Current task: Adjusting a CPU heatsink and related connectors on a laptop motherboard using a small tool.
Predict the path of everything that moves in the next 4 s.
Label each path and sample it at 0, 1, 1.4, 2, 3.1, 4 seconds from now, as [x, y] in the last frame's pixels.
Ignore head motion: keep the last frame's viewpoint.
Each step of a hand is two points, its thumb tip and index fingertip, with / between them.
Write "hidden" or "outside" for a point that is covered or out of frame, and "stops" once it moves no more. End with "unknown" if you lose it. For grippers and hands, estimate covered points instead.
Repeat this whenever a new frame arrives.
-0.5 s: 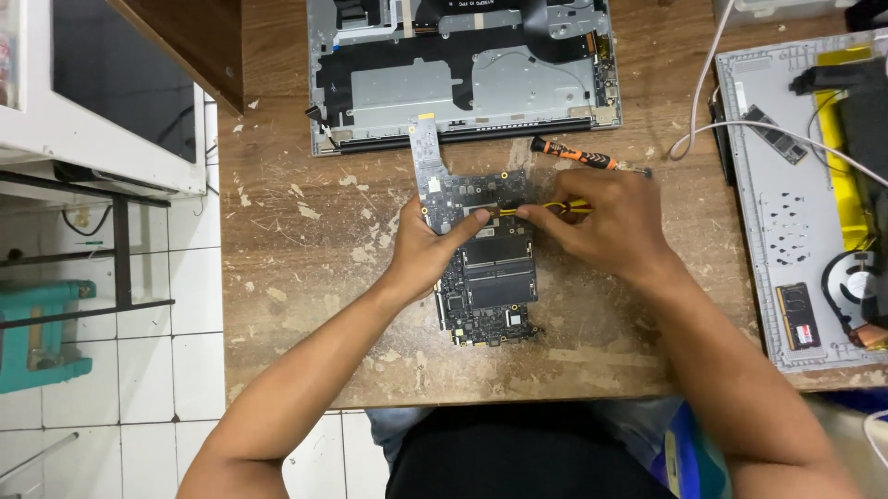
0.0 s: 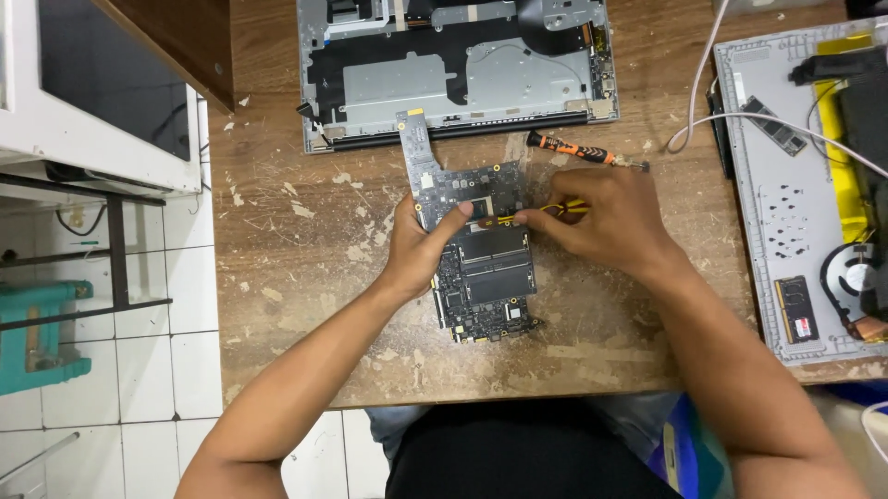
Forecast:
left hand: [466, 208]/[455, 200] [449, 194]/[445, 210] [445, 192]/[452, 203] [445, 206]/[461, 202] [430, 204]/[435, 194] [429, 204]/[448, 196]

